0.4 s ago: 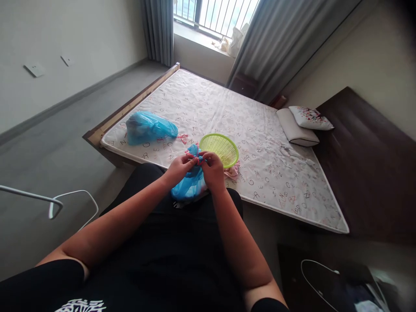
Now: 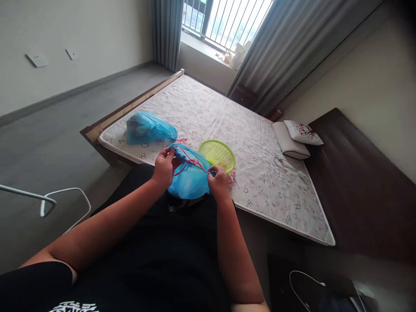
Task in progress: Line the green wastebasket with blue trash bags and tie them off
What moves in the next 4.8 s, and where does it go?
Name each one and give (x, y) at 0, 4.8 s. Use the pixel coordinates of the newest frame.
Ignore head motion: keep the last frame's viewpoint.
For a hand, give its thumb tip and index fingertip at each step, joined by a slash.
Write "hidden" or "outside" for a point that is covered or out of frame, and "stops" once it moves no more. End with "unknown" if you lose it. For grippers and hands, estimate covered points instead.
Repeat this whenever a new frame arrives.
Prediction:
blue drawstring trash bag: (190, 177) (200, 96)
left hand: (176, 146)/(174, 150) (175, 166)/(175, 167)
right hand: (211, 174)/(209, 172) (233, 51)/(226, 56)

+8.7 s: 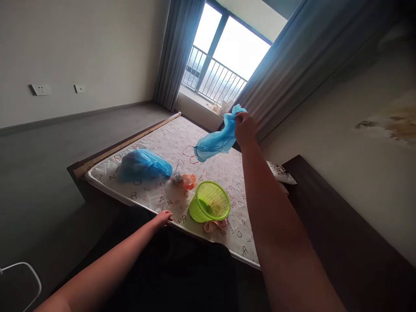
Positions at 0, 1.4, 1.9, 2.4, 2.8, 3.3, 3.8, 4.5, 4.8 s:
blue drawstring trash bag: hidden (191, 202) (181, 204) (179, 197) stops
blue drawstring trash bag: (144, 166) (144, 166) (144, 166) (149, 166) (148, 165) (149, 167) (145, 219) (139, 213) (130, 211)
left hand: (174, 213)/(172, 214) (176, 211)/(172, 206) (159, 193)/(156, 187) (154, 179)/(154, 175) (150, 161)/(150, 163) (141, 147)/(141, 145) (148, 197)/(154, 187) (149, 205)/(146, 195) (167, 220)/(167, 219)

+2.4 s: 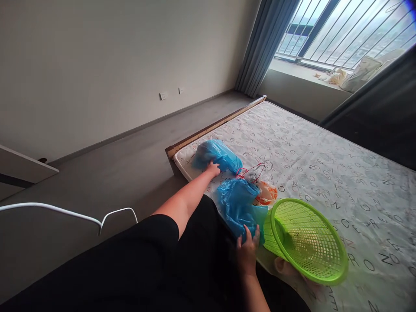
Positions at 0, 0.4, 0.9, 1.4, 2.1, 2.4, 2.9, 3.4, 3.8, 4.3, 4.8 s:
blue drawstring trash bag: (218, 156) (216, 155) (215, 161) (193, 237) (188, 225) (179, 219) (202, 239) outside outside outside outside
left hand: (220, 171)/(220, 166) (219, 151)/(218, 153) (208, 135)/(208, 133) (198, 208)/(209, 193) (200, 213)/(200, 197) (219, 246)/(220, 242) (211, 239)/(218, 240) (224, 283)/(229, 278) (222, 285)/(223, 286) (222, 301)/(220, 295) (220, 288)/(218, 275)
right hand: (240, 235)/(243, 225) (242, 241)/(244, 233) (234, 233)/(237, 221) (213, 234)/(217, 205) (235, 256)/(223, 242) (229, 261)/(226, 253) (252, 263)/(245, 261) (238, 270)/(234, 262) (248, 308)/(233, 291) outside (248, 303)/outside

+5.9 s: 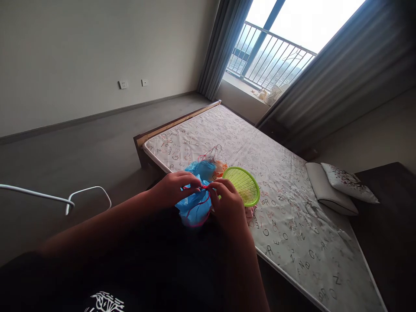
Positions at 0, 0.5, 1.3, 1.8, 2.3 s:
left hand: (200, 190)/(201, 189) (195, 188)/(206, 183) (200, 185)/(195, 185) (198, 190)/(187, 189) (196, 171)/(189, 178)
right hand: (209, 188)/(205, 188) (215, 183)/(212, 183) (217, 188)/(212, 187) (213, 186)/(210, 185) (196, 189)/(199, 180)

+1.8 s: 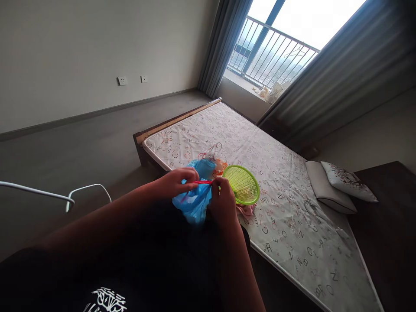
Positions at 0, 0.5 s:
left hand: (198, 187)/(187, 186) (196, 168)/(189, 176)
right hand: (213, 183)/(210, 183) (196, 186)/(199, 177)

